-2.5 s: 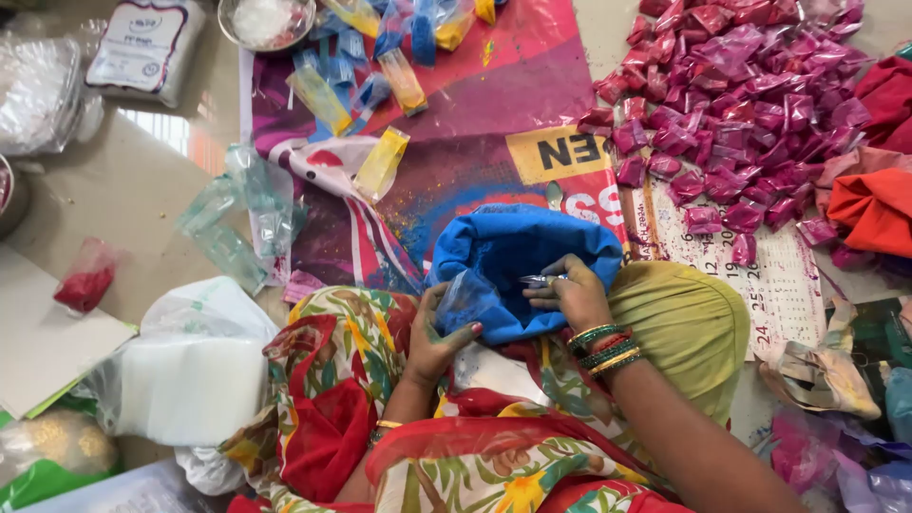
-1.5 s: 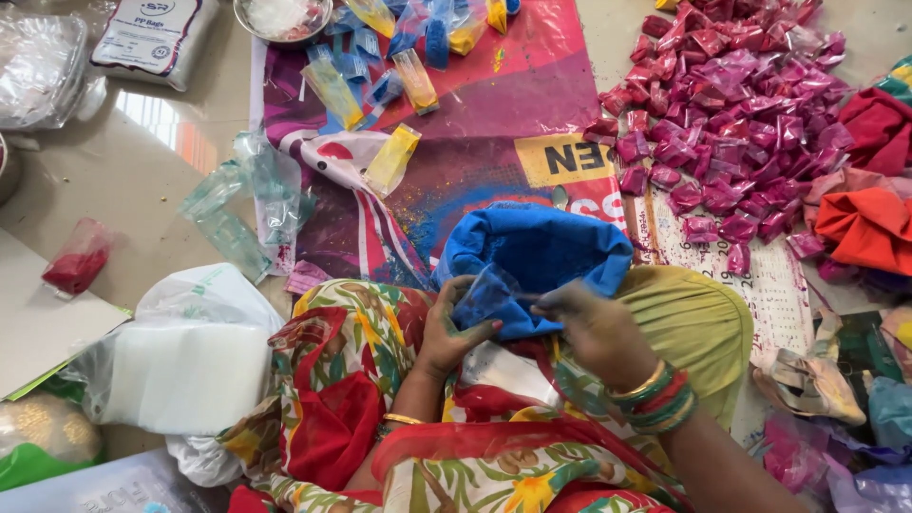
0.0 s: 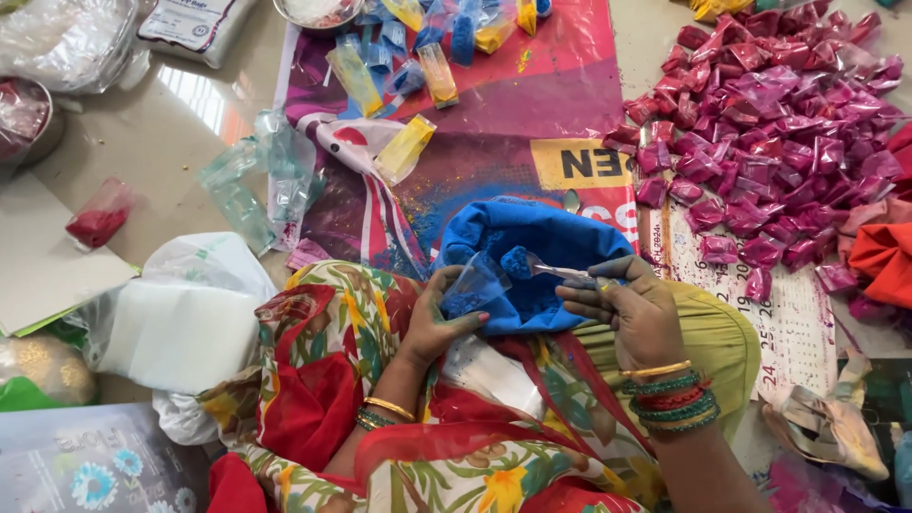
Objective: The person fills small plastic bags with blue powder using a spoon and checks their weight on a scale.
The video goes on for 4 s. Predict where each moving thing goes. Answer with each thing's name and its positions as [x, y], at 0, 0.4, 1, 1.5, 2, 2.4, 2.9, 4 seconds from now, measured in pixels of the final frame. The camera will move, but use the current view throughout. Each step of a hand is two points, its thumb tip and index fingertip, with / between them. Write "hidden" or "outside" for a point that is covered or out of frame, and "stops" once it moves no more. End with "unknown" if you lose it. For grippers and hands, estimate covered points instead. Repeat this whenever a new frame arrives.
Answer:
metal spoon: [556, 271] [504, 291] hidden hidden hidden hidden hidden hidden
small clear plastic bag: [475, 286] [476, 291] [477, 289] [514, 269] [518, 262] [505, 279] [502, 276] [472, 263]
left hand: [487, 319]/[471, 272] [482, 324]/[465, 270] [462, 332]/[479, 277] [464, 299]/[482, 290] [443, 295]/[469, 261] [465, 307]/[485, 274] [432, 278]/[469, 271] [393, 269]/[440, 254]
right hand: [605, 279]/[598, 272] [543, 310]/[520, 298] [502, 325]/[491, 264] [482, 305]/[483, 284] [499, 295]/[490, 282] [494, 298]/[475, 266] [491, 295]/[491, 280] [572, 301]/[590, 302]

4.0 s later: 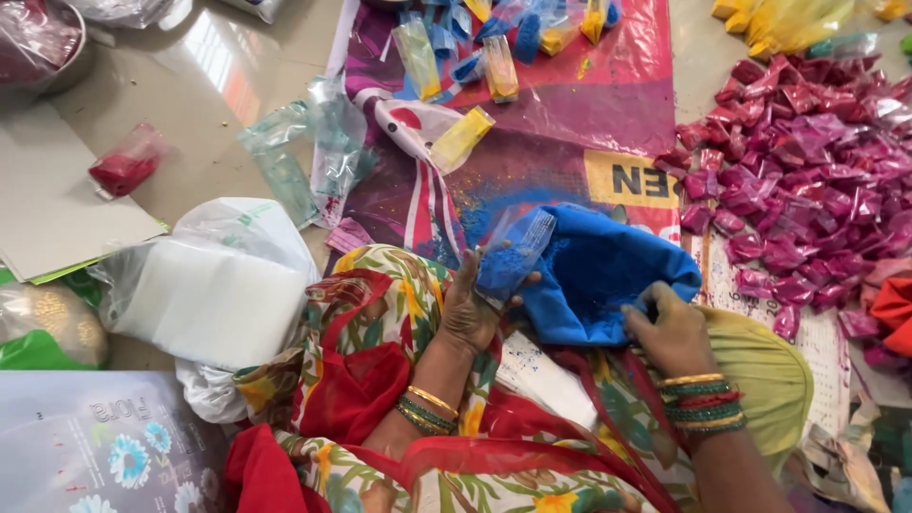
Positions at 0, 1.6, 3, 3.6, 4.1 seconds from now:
small clear plastic bag: [513, 256] [516, 268] outside hidden hidden
right hand: [625, 307]/[641, 311] [632, 310]/[643, 309] [552, 15]/[545, 21] [567, 383]/[573, 347] [586, 361]/[587, 322]

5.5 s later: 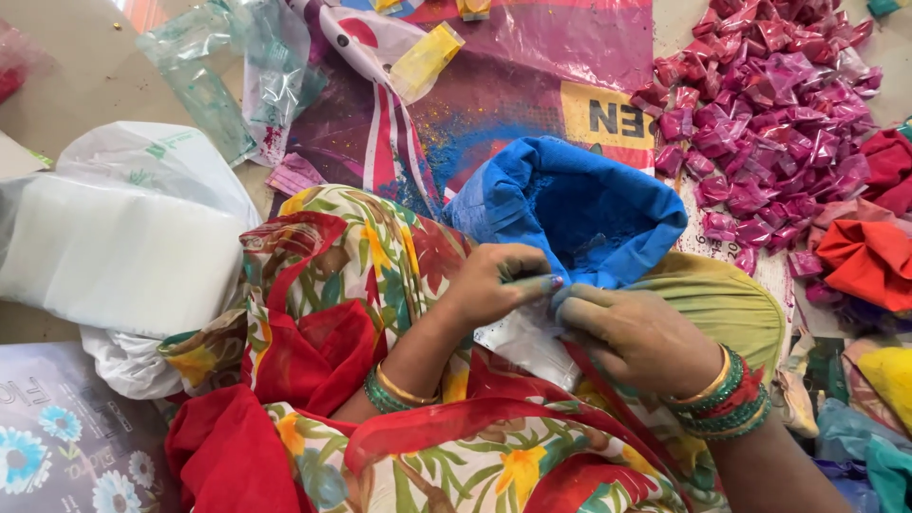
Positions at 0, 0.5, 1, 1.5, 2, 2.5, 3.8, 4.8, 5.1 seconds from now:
small clear plastic bag: [553, 299] [545, 297] [560, 293] [556, 305] [559, 289] [567, 289] [487, 212] [500, 212] [498, 214]
left hand: [555, 282]/[546, 286] [551, 270]/[538, 272] [553, 284]/[547, 278] [574, 333]/[586, 262] [564, 313]/[584, 234] [549, 305]/[579, 243] [492, 245]/[486, 177] [493, 240]/[505, 185] [491, 240]/[505, 183]
right hand: [581, 340]/[567, 323] [566, 327]/[567, 312] [565, 332]/[579, 305] [576, 343]/[575, 327] [586, 333]/[586, 297] [596, 338]/[605, 280] [526, 207]/[532, 197] [585, 194]/[587, 202] [614, 191]/[613, 194]

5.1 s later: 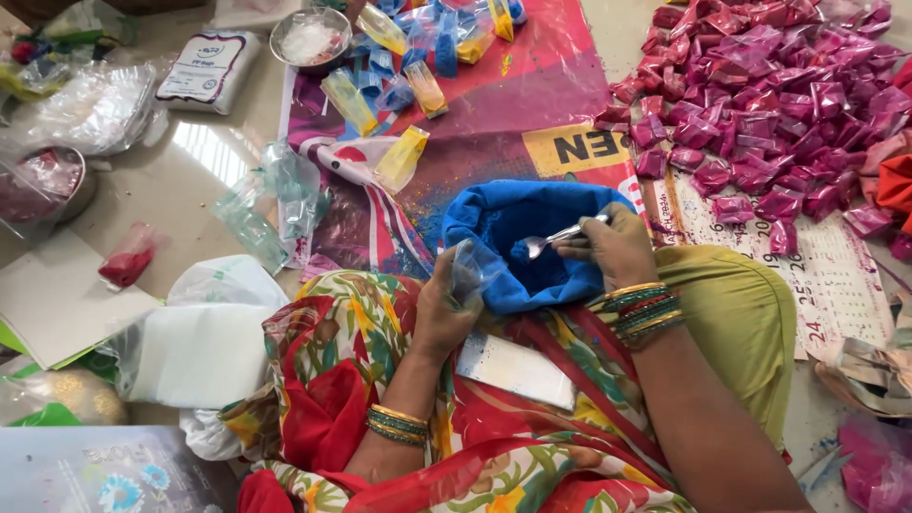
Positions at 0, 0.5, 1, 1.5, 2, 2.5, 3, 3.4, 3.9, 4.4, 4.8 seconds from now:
metal spoon: [559, 237] [554, 228] [542, 236] [556, 254] [562, 236] [554, 231] [564, 245] [552, 249] [564, 227] [513, 256] [561, 249]
right hand: [585, 217]/[586, 220] [596, 209]/[598, 212] [572, 239]/[568, 241] [553, 242]/[558, 248] [588, 216]/[590, 220] [581, 216]/[587, 221] [580, 224]/[581, 228] [552, 235]/[554, 240] [597, 211]/[597, 214] [526, 260]/[528, 263] [579, 226]/[581, 232]

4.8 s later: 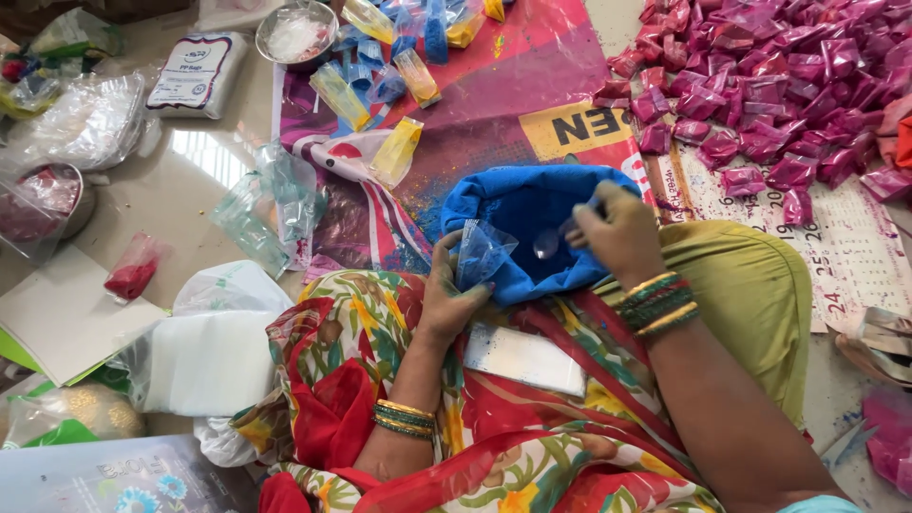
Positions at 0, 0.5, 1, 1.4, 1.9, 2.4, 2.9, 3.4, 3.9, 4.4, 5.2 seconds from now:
metal spoon: [561, 232] [543, 219] [557, 202] [507, 244] [571, 228] [544, 225] [557, 205] [534, 217] [509, 212] hidden hidden
small clear plastic bag: [482, 252] [480, 251] [479, 251] [475, 250] [476, 251] [474, 251] [476, 252] [475, 254] [458, 254] [439, 258] [431, 252]
left hand: [491, 287]/[467, 232] [490, 285]/[465, 232] [490, 285]/[465, 231] [487, 284]/[461, 229] [489, 283]/[461, 229] [489, 283]/[461, 230] [489, 286]/[460, 230] [487, 288]/[461, 230] [480, 286]/[447, 227] [473, 279]/[419, 223] [420, 278]/[429, 243]
right hand: [579, 207]/[581, 214] [565, 204]/[570, 207] [596, 192]/[602, 194] [528, 246]/[528, 248] [571, 215]/[575, 222] [563, 210]/[569, 215] [595, 194]/[592, 195] [557, 208]/[559, 211] [545, 225]/[554, 230] [453, 279]/[460, 241] [447, 255]/[431, 242]

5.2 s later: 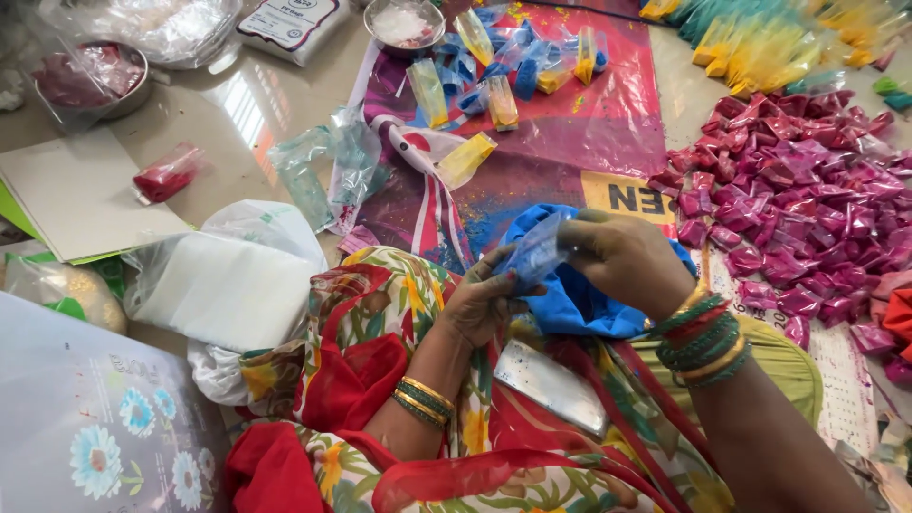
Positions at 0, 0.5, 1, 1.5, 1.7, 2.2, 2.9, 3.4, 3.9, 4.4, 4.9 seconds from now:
metal spoon: hidden hidden hidden hidden hidden hidden hidden hidden hidden [583, 285] [604, 282]
small clear plastic bag: [537, 251] [533, 250] [547, 255] [537, 238] [521, 246] [520, 248] [522, 257] [519, 254] [502, 257] stops
left hand: [509, 271]/[521, 243] [492, 248]/[509, 250] [494, 250]/[512, 230] [472, 241]/[510, 224] [456, 236]/[523, 232] [456, 235]/[515, 233] [489, 251]/[493, 240] [453, 239]/[498, 241] [463, 245]/[492, 254] [461, 241]/[495, 254] [470, 240]/[500, 252]
right hand: [568, 258]/[557, 242] [573, 272]/[559, 257] [566, 270]/[544, 240] [584, 240]/[562, 233] [572, 252]/[559, 246] [556, 258]/[536, 247] [608, 263]/[616, 254] [606, 273]/[595, 265] [585, 293]/[590, 287] [604, 276]/[589, 259] [616, 277]/[613, 270]

